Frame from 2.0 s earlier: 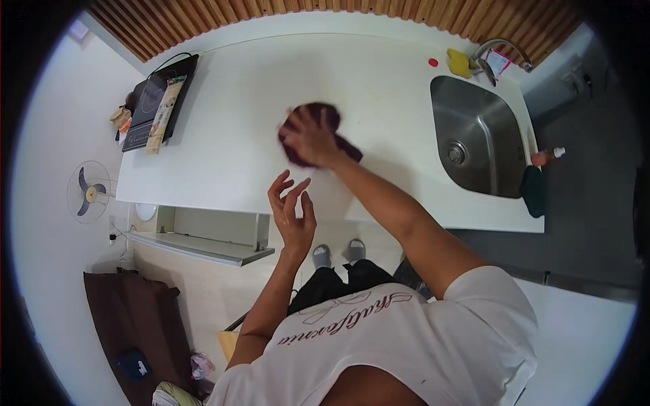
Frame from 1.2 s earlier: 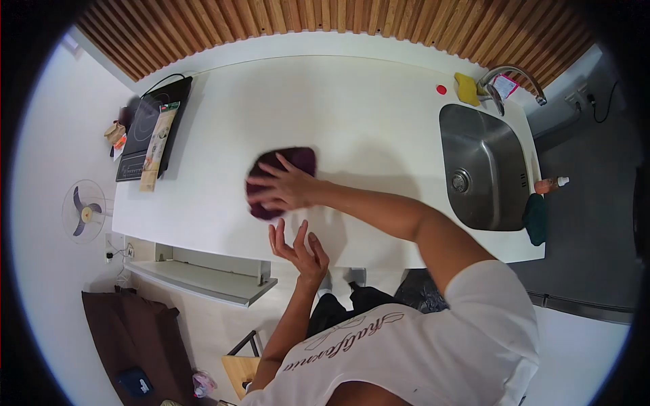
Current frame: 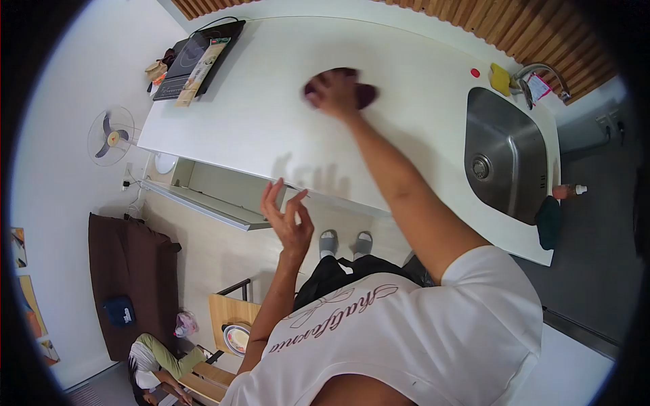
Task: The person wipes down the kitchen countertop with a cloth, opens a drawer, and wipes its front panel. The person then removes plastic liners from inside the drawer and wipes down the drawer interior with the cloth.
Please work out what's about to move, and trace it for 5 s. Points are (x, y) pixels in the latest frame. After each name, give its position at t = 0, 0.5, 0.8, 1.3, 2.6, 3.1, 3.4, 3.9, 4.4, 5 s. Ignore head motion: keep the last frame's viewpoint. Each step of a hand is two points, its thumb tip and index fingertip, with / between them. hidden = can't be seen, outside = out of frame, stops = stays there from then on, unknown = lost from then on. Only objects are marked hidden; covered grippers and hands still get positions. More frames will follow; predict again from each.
dark purple cloth: (341, 89) (436, 186) (525, 192) (342, 178) (380, 129) (296, 166) (207, 182) (156, 181) (198, 187) (223, 188)
tall gray-fronted drawer: (208, 197) (208, 197) (208, 197) (208, 197) (209, 182) (205, 184) (192, 181) (188, 181) (196, 182) (214, 176)
left hand: (296, 200)/(304, 191) (286, 200)/(294, 193) (274, 205)/(279, 194) (185, 220)/(181, 212) (196, 180)/(202, 187) (193, 185)/(201, 189) (161, 180)/(165, 177) (141, 162)/(147, 161) (145, 162)/(150, 161) (147, 157)/(151, 157)
right hand: (309, 94)/(313, 77) (416, 184)/(420, 162) (520, 192)/(523, 191) (327, 177)/(331, 158) (360, 119)/(380, 112) (292, 169)/(296, 157) (210, 191)/(201, 178) (153, 182)/(152, 175) (201, 196)/(192, 183) (226, 190)/(236, 194)

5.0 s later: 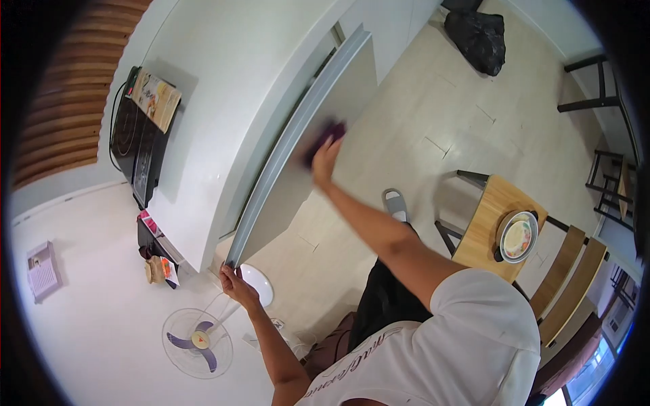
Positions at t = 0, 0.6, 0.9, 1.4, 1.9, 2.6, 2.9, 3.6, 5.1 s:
dark purple cloth: (324, 142) (367, 77) (357, 36) (241, 160) (200, 302) (382, 243) (410, 220) (277, 165) (259, 222)
tall gray-fronted drawer: (301, 154) (302, 147) (298, 154) (296, 161) (302, 154) (263, 151) stops
left hand: (222, 265)/(227, 260) (221, 265)/(229, 264) (222, 266)/(227, 263) (222, 265)/(226, 257) (226, 264)/(222, 261) (226, 246)/(229, 226) (234, 239)/(230, 224) (253, 222)/(248, 222) (259, 238)/(255, 233)
right hand: (329, 132)/(340, 129) (370, 69)/(376, 63) (360, 39)/(364, 23) (235, 164)/(219, 145) (201, 303)/(196, 294) (378, 227)/(376, 225) (412, 200)/(407, 199) (261, 175)/(255, 169) (256, 227)/(249, 230)

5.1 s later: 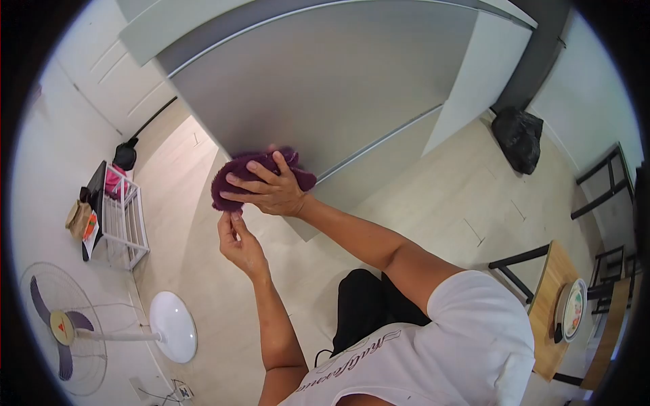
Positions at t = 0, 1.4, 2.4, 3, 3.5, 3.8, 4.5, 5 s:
dark purple cloth: (258, 179) (323, 185) (423, 177) (494, 149) (365, 232) (361, 244) (505, 159) (470, 167)
short gray-fronted drawer: (366, 173) (366, 173) (387, 193) (400, 194) (386, 199) (388, 195) (404, 200) (402, 203)
left hand: (237, 209)/(234, 199) (292, 207)/(285, 194) (370, 220)/(365, 208) (376, 224)/(369, 212) (312, 212)/(326, 227) (317, 218)/(329, 230) (345, 225)/(343, 233) (414, 191)/(411, 188)
right hand: (245, 187)/(231, 179) (328, 195)/(312, 193) (424, 178)/(417, 173) (496, 144)/(494, 131) (353, 240)/(348, 235) (359, 243)/(352, 238) (504, 145)/(502, 136) (471, 154)/(467, 147)

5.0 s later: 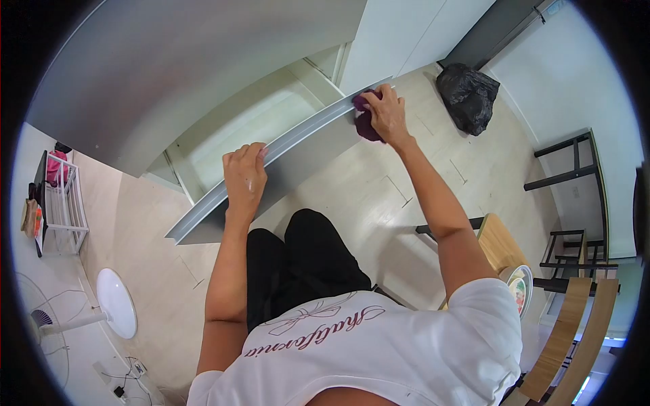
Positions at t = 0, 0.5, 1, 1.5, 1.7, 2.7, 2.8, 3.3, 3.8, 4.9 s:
dark purple cloth: (369, 116) (399, 94) (382, 112) (345, 130) (379, 109) (408, 123) (385, 121) (337, 144) (358, 130) (174, 285)
short gray-fronted drawer: (284, 159) (285, 155) (283, 155) (284, 155) (282, 155) (282, 155) (282, 154) (269, 169) (268, 171) (242, 185)
left hand: (266, 147)/(264, 144) (260, 150)/(262, 149) (260, 150)/(262, 149) (258, 149)/(261, 147) (257, 150)/(260, 148) (258, 150)/(261, 149) (258, 151)/(259, 150) (212, 173)/(215, 187) (195, 170)/(212, 184) (137, 205)/(165, 207)
right hand: (371, 100)/(365, 92) (397, 83)/(395, 77) (384, 85)/(384, 81) (358, 105)/(350, 99) (382, 88)/(377, 83) (408, 89)/(412, 85) (393, 87)/(393, 82) (330, 119)/(323, 115) (352, 108)/(342, 104) (172, 264)/(160, 266)

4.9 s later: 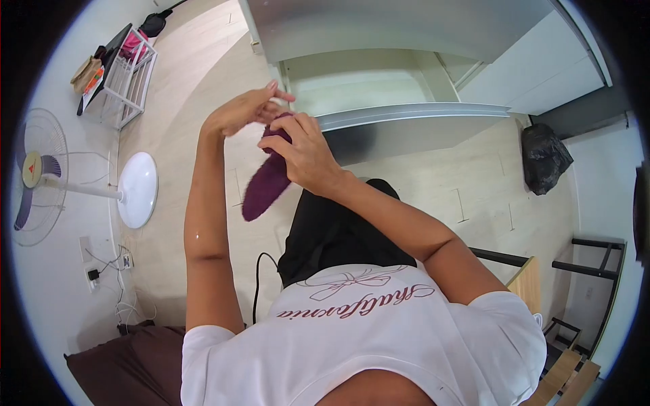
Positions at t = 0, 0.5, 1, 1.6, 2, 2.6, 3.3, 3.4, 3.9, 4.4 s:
dark purple cloth: (270, 173) (393, 137) (497, 129) (521, 133) (491, 159) (511, 152) (427, 127) (408, 122) (298, 132) (426, 116)
short gray-fronted drawer: (386, 120) (409, 119) (408, 119) (428, 121) (428, 121) (428, 121) (393, 116) stops
left hand: (278, 77)/(295, 99) (311, 112)/(313, 114) (301, 119)/(310, 113) (500, 138)/(493, 129) (498, 142)/(498, 140) (486, 125)/(487, 115) (331, 75)/(318, 104) (330, 71)/(321, 105) (335, 67)/(320, 102) (328, 73)/(319, 105)
right hand: (281, 152)/(269, 145) (391, 128)/(387, 119) (506, 115)/(504, 111) (538, 129)/(541, 121) (515, 161)/(516, 149) (526, 144)/(519, 127) (416, 115)/(433, 105) (388, 118)/(403, 109) (297, 137)/(291, 129) (412, 109)/(421, 100)

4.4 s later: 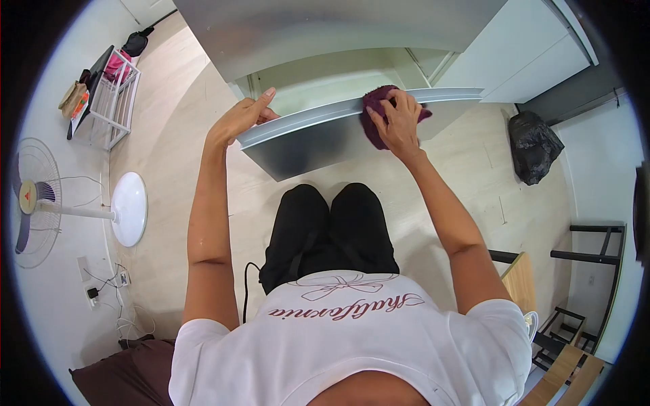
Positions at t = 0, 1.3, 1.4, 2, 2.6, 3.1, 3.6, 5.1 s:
dark purple cloth: (386, 116) (340, 153) (345, 131) (430, 122) (428, 125) (299, 161) (286, 171) (444, 124)
short gray-fronted drawer: (351, 118) (347, 117) (350, 117) (369, 115) (360, 116) (343, 116) (364, 122) (372, 148)
left hand: (275, 87)/(275, 119) (272, 94)/(274, 119) (272, 95)/(273, 118) (284, 104)/(266, 127) (250, 87)/(271, 109) (245, 81)/(270, 97) (275, 112)/(287, 120) (322, 177)/(311, 165)
right hand: (370, 111)/(379, 100) (340, 119)/(328, 109) (308, 130)/(299, 119) (441, 103)/(434, 93) (450, 98)/(443, 90) (298, 128)/(287, 121) (296, 144)/(286, 135) (456, 144)/(445, 128)

